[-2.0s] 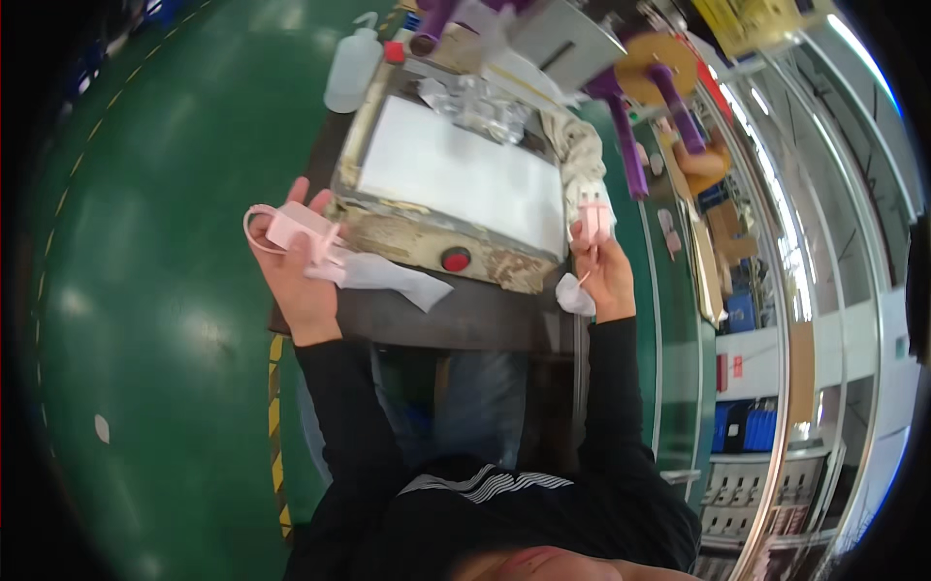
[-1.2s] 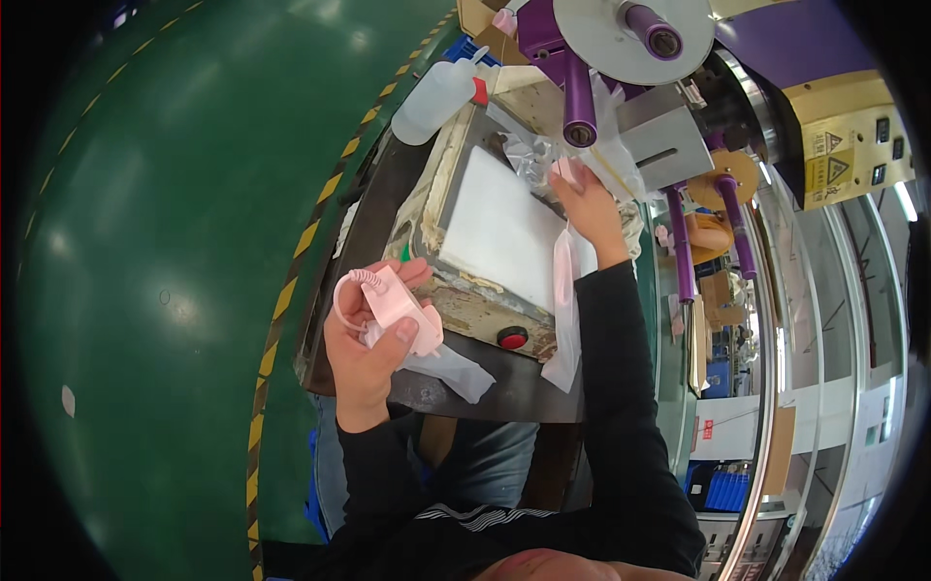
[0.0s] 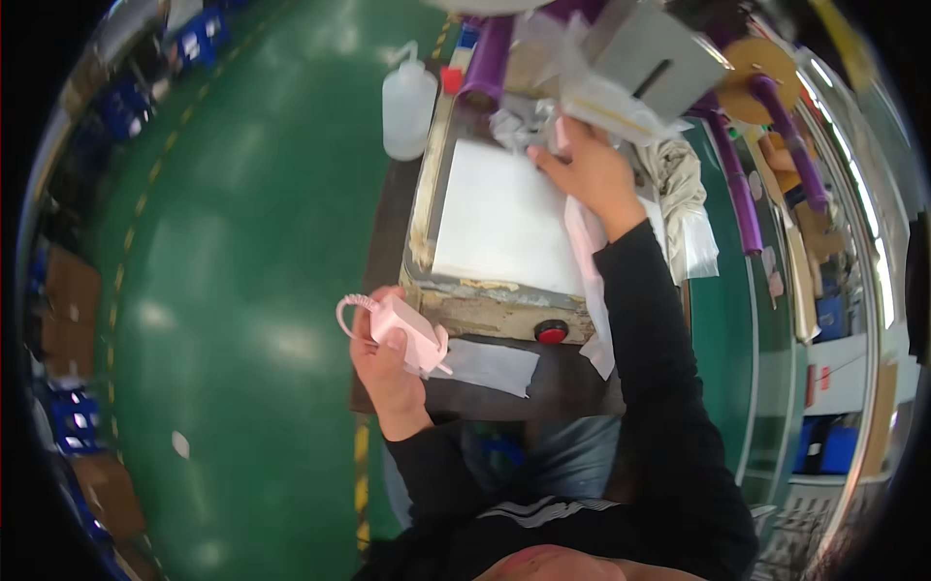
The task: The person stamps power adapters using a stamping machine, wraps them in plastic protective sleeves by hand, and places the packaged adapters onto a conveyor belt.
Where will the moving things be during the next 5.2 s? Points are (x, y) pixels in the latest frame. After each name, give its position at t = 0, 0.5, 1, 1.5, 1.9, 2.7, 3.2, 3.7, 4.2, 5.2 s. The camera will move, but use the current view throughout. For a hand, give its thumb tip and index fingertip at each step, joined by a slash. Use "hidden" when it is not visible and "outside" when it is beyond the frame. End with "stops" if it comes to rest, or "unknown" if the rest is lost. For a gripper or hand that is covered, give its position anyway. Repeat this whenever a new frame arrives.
pink power adapter with sleeved cord: (406, 328) (412, 314) (396, 294) (376, 285) (492, 405) (739, 573) outside stops
pink power adapter with sleeved cord: (561, 135) (576, 145) (576, 145) (576, 145) (576, 145) (576, 145) (573, 136) (560, 134) (551, 124) (442, 318)
pink power adapter with sleeved cord: (774, 285) (774, 285) (774, 285) (774, 285) (774, 285) (774, 285) (774, 285) (780, 339) (796, 342) (699, 323)
left hand: (396, 330)/(396, 294) (404, 302)/(410, 275) (380, 299)/(382, 271) (375, 304)/(360, 275) (560, 534)/(505, 452) (629, 233)/(616, 216) (561, 187)/(536, 173) (551, 183)/(522, 171) (539, 145)/(521, 144) (405, 308)/(426, 271)
right hand: (537, 155)/(567, 112) (660, 305)/(666, 290) (611, 335)/(648, 309) (634, 329)/(651, 314) (469, 476)/(465, 418) (743, 568)/(740, 576) (780, 338)/(790, 349) (781, 336)/(786, 347) (803, 341)/(796, 328) (691, 319)/(670, 300)

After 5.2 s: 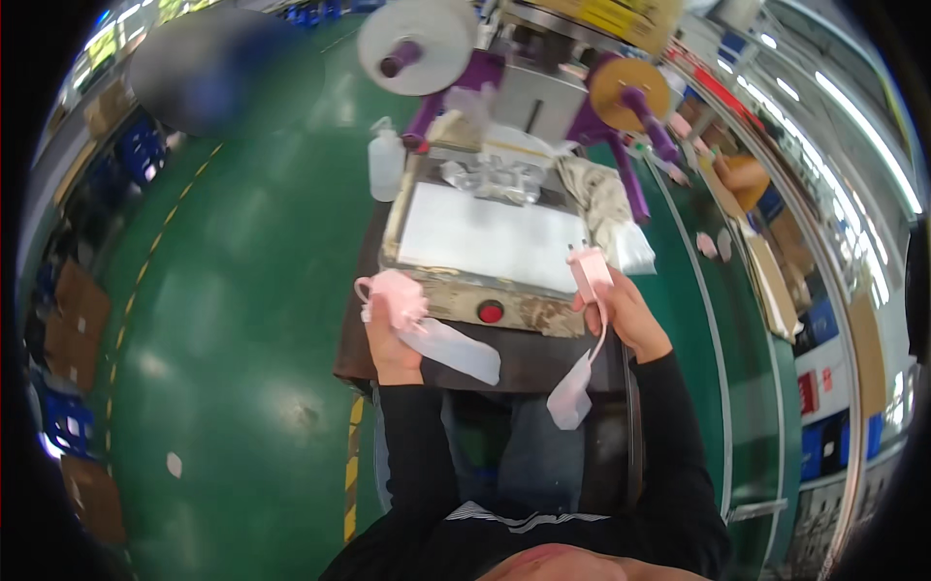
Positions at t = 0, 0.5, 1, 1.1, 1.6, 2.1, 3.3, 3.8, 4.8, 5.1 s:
pink power adapter with sleeved cord: (397, 298) (390, 311) (376, 300) (372, 300) (395, 302) (389, 315) outside outside outside hidden
pink power adapter with sleeved cord: (589, 273) (477, 169) (464, 172) (459, 176) (459, 178) (484, 184) (546, 191) (510, 177) (445, 276) (382, 298)
pink power adapter with sleeved cord: (706, 244) (706, 244) (706, 244) (706, 244) (706, 244) (706, 244) (706, 244) (706, 244) (717, 316) (548, 226)
left hand: (373, 296)/(390, 276) (381, 302)/(384, 292) (378, 294)/(379, 285) (375, 292)/(380, 289) (392, 296)/(387, 287) (366, 291)/(364, 287) (520, 213)/(496, 217) (472, 212)/(453, 217) (422, 272)/(397, 240) (382, 285)/(357, 262)
right hand: (597, 284)/(581, 277) (494, 176)/(512, 161) (496, 169)/(506, 141) (491, 175)/(505, 150) (487, 184)/(500, 150) (549, 337)/(577, 296) (751, 574)/(759, 579) (723, 314)/(735, 293) (716, 335)/(697, 313) (552, 234)/(549, 232)

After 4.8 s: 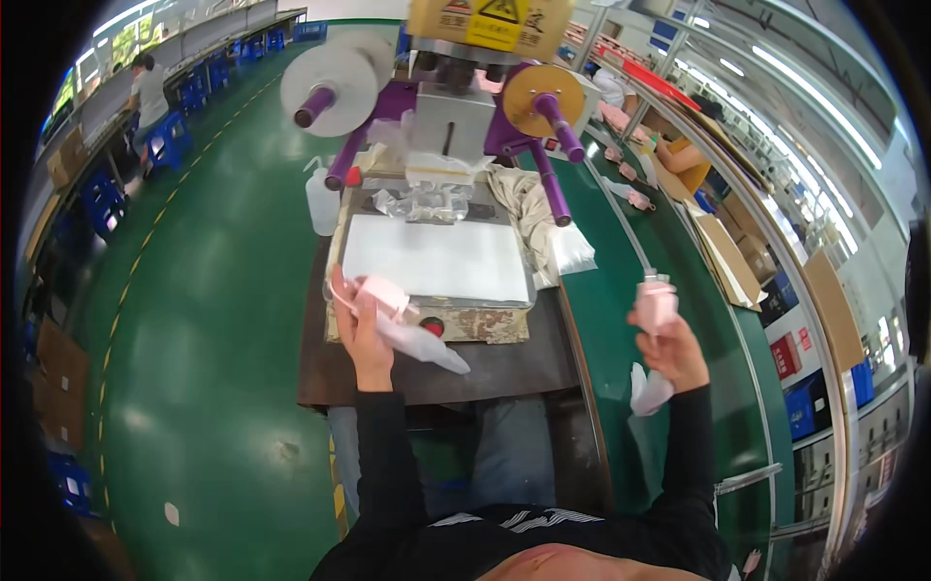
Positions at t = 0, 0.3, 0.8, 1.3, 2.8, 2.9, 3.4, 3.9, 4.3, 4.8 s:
pink power adapter with sleeved cord: (383, 298) (333, 324) (348, 336) (349, 326) (772, 555) (772, 555) hidden hidden hidden hidden
pink power adapter with sleeved cord: (656, 304) (487, 238) (431, 192) (441, 195) (413, 186) (393, 184) (411, 203) (425, 192) stops
left hand: (367, 296)/(343, 269) (333, 312)/(310, 292) (336, 323)/(331, 312) (350, 315)/(348, 309) (402, 199)/(384, 205) (385, 212)/(372, 215) (409, 217)/(383, 235) (410, 215)/(393, 224) (416, 235)/(399, 241) (419, 235)/(400, 241)
right hand: (664, 322)/(643, 303) (489, 245)/(489, 243) (422, 205)/(442, 182) (508, 251)/(540, 224) (768, 438)/(765, 447) (745, 349)/(742, 346) (688, 380)/(663, 286) (762, 374)/(751, 399) (757, 346)/(744, 374) (742, 351)/(723, 374)

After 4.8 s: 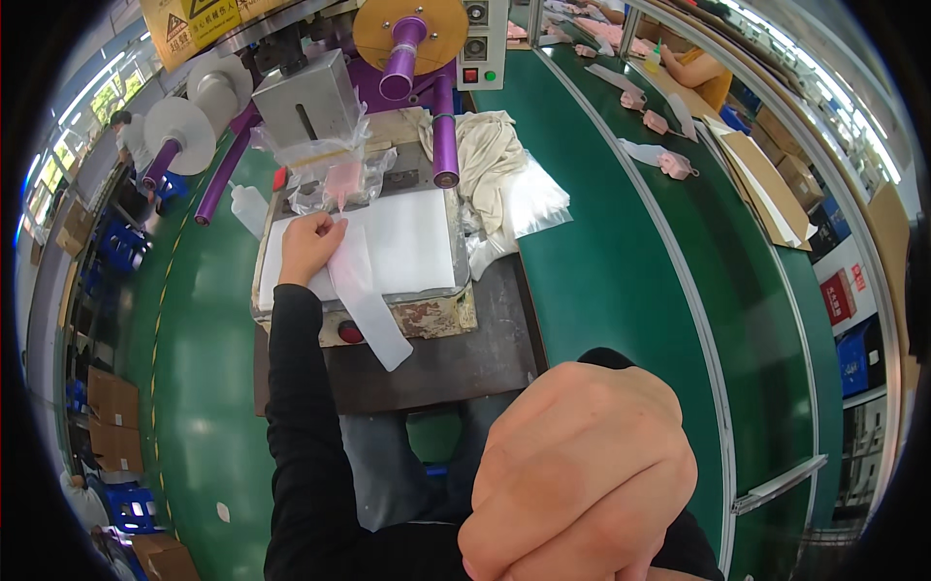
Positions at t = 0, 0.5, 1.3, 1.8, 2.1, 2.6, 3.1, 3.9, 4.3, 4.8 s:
right hand: (673, 507)/(652, 497) (691, 503)/(666, 505) (631, 575)/(646, 559) (656, 572)/outside outside (665, 558)/(636, 544) (687, 555)/(666, 534) (699, 556)/(686, 545) (700, 558)/(695, 552) (731, 567)/(700, 578)

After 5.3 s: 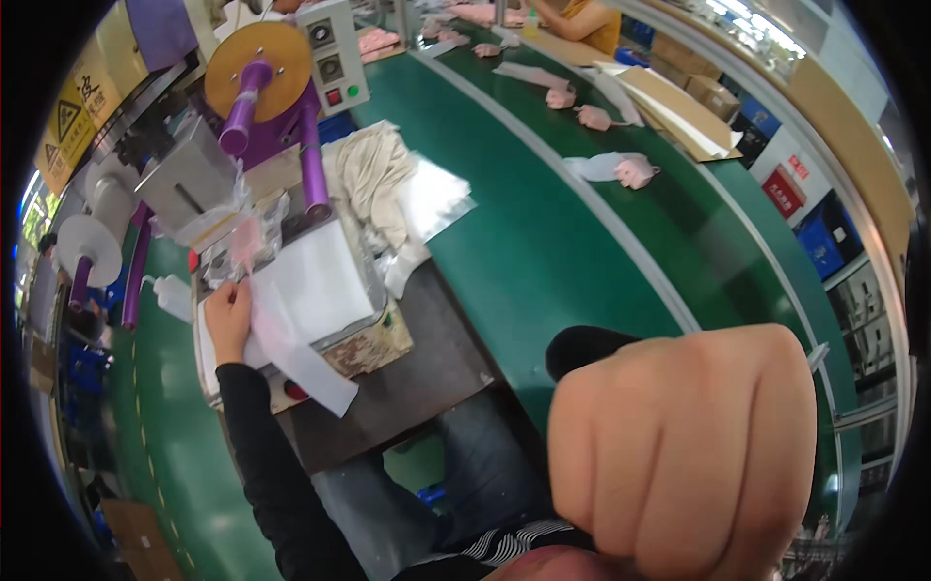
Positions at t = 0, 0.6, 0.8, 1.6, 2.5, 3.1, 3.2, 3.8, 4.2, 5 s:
pink power adapter with sleeved cord: (246, 240) (258, 224) (244, 240) (247, 237) (238, 246) (251, 233) stops
left hand: (251, 275)/(246, 291) (246, 273)/(239, 295) (238, 278)/(232, 299) (236, 276)/(232, 299) (230, 284)/(227, 303) (242, 271)/(237, 293) (240, 274)/(236, 297) (240, 276)/(236, 298) (243, 276)/(237, 295) (247, 275)/(243, 289)
right hand: (759, 544)/(713, 556) (523, 557)/(524, 527) (489, 548)/(483, 514) (487, 495)/(491, 479) (485, 495)/(491, 480) (398, 522)/(408, 511) (394, 525)/(404, 514) (422, 538)/(431, 523) (438, 538)/(448, 525) (481, 552)/(489, 536)

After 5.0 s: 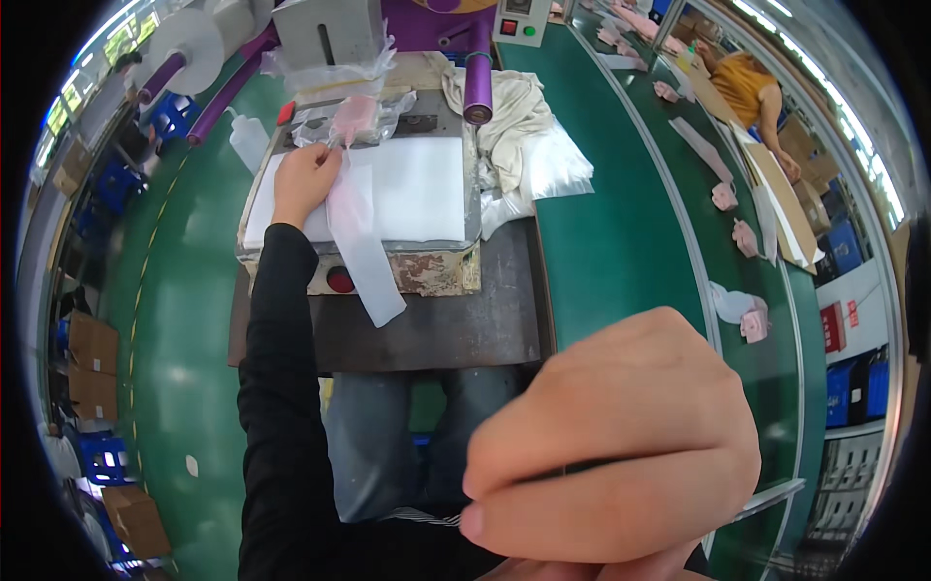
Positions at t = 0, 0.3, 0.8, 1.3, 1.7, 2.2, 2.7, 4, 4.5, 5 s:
pink power adapter with sleeved cord: (355, 118) (354, 126) (375, 111) (358, 116) stops
right hand: (585, 531)/(574, 517) (727, 522)/(682, 536) outside (627, 549)/(588, 510) (675, 473)/(643, 458) (737, 457)/(727, 452) (691, 490)/(673, 458) (780, 484)/(743, 445) (781, 485)/(738, 445) (765, 506)/(709, 464)

